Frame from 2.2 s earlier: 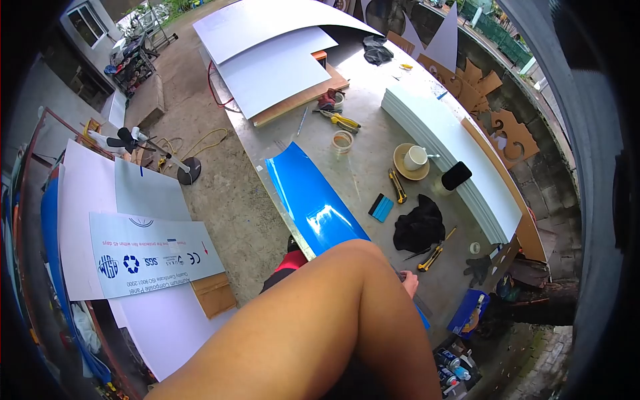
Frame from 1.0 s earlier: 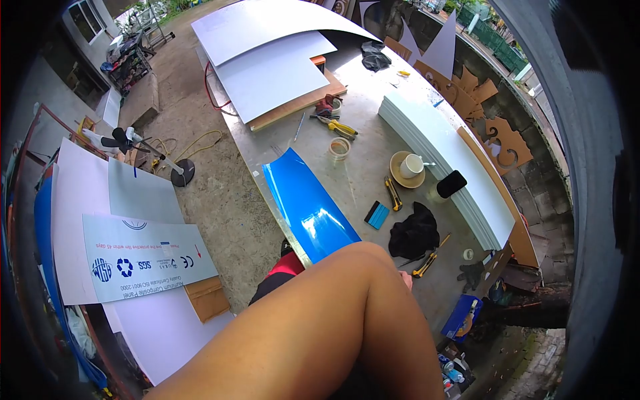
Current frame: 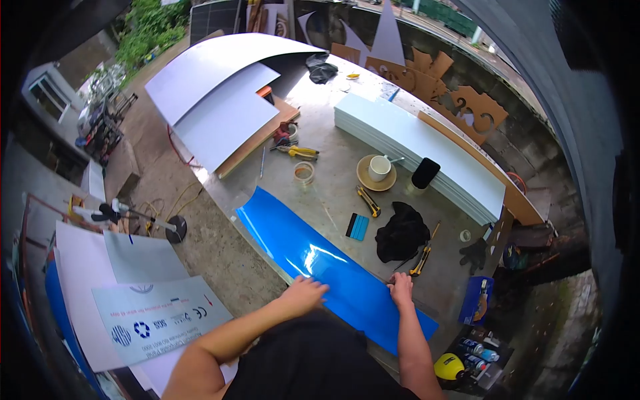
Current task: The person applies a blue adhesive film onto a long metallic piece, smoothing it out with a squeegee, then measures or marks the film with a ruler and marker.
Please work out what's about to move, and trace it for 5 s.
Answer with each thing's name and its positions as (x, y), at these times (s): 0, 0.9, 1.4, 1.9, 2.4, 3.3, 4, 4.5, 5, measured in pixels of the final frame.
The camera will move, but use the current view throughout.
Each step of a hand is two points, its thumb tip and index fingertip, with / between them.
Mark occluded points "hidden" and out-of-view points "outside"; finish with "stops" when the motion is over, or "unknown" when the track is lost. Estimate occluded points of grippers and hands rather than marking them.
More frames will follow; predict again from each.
long steel ruler: hidden (392, 286) (380, 275) (359, 246) (355, 261) (339, 265) (355, 290) (351, 284) (360, 273)
left hand: (324, 302)/(326, 291) (276, 300)/(275, 297) (275, 304)/(274, 301) (278, 298)/(278, 294) (285, 280)/(279, 270) (280, 261)/(273, 248) (282, 259)/(273, 246) (283, 277)/(275, 259) (279, 285)/(274, 269)
right hand: (389, 287)/(393, 280) (388, 289)/(392, 280) (394, 283)/(396, 280) (412, 273)/(413, 272) (414, 304)/(416, 303) (410, 327)/(412, 326) (399, 322)/(400, 322) (393, 312)/(395, 312) (394, 297)/(396, 295)

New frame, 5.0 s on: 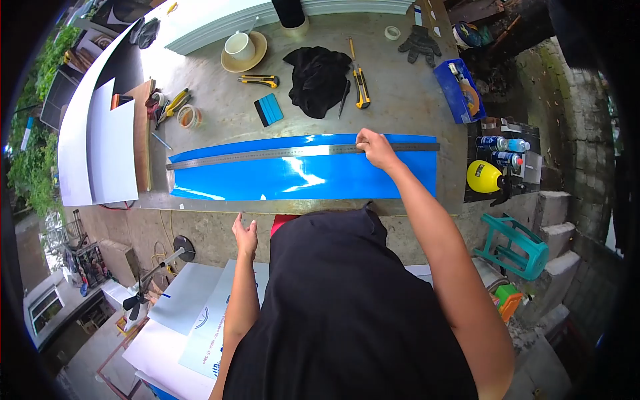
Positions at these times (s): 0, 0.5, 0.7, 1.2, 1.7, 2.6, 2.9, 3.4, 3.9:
left hand: (253, 222)/(239, 212) (254, 217)/(240, 207) (255, 218)/(242, 208) (258, 223)/(245, 213) (261, 222)/(249, 212) (257, 227)/(246, 217) (255, 221)/(245, 210) (258, 223)/(247, 212) (233, 189)/(217, 178)
right hand: (359, 145)/(359, 141) (349, 143)/(349, 141) (350, 141)/(349, 138) (342, 147)/(343, 137) (348, 160)/(350, 150) (346, 147)/(347, 136) (346, 145)/(347, 137) (345, 145)/(346, 136) (343, 150)/(342, 140)

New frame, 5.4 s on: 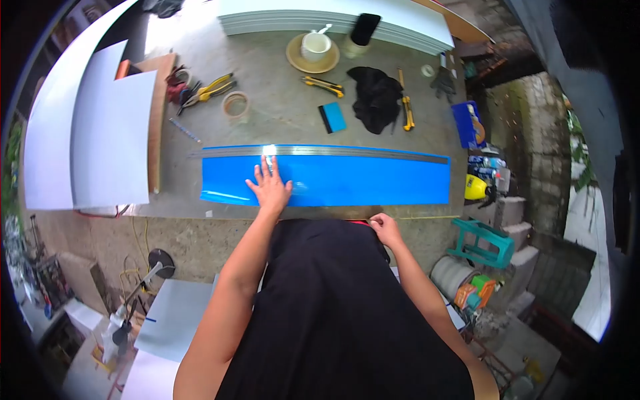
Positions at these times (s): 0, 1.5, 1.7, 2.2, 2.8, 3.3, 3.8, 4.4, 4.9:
long steel ruler: (320, 151) (320, 151) (320, 151) (320, 151) (320, 151) (332, 149) (340, 150) (356, 151) (368, 152)
left hand: (290, 184)/(272, 157) (314, 184)/(309, 166) (342, 192)/(337, 175) (365, 213)/(361, 198) (343, 231)/(331, 221) (344, 240)/(333, 232) (351, 229)/(340, 222) (354, 225)/(344, 217) (353, 225)/(343, 217)
right hand: (371, 222)/(372, 219) (397, 221)/(396, 221) (419, 212)/(418, 212) (441, 197)/(440, 197) (447, 178)/(447, 179) (445, 159)/(446, 162) stops

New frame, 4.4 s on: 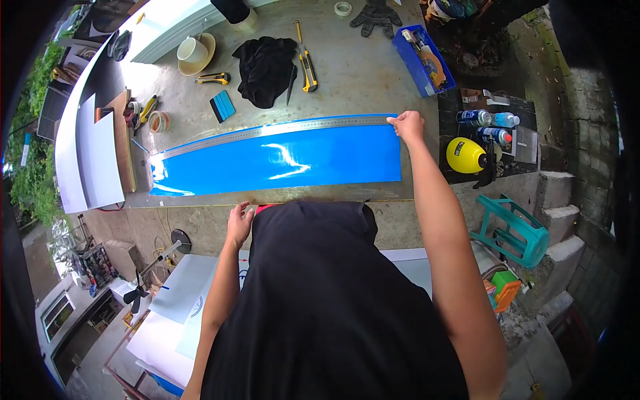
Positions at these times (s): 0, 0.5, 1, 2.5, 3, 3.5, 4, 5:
long steel ruler: (266, 130) (268, 130) (253, 132) (277, 128) (302, 124) stops
black marker pen: (290, 86) (290, 86) (290, 86) (414, 111) (398, 106) stops
left hand: (252, 210)/(247, 202) (252, 211)/(247, 202) (247, 211)/(244, 203) (319, 149)/(307, 127) (323, 143)/(315, 122) stops
right hand: (388, 119)/(397, 124) (388, 120)/(397, 123) (300, 98)/(307, 98) (406, 120)/(409, 118) (390, 119)/(400, 120) stops

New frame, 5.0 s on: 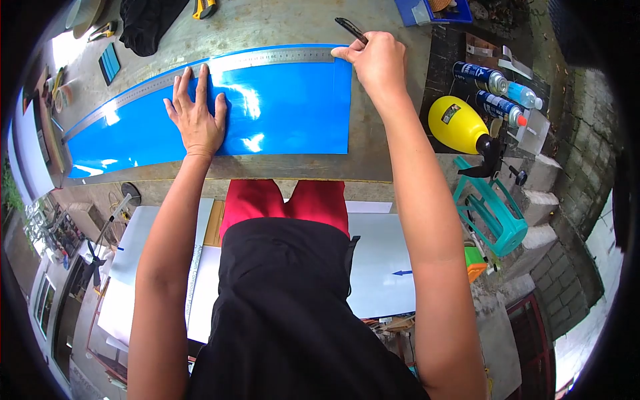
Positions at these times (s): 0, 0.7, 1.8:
long steel ruler: (184, 72) (148, 89) (60, 175)
black marker pen: (353, 32) (366, 36) (94, 241)
left hand: (222, 93)/(206, 65) (206, 98)/(179, 71) (102, 235)/(97, 229)
right hand: (334, 51)/(356, 56) (350, 44)/(367, 49) (97, 230)/(103, 227)

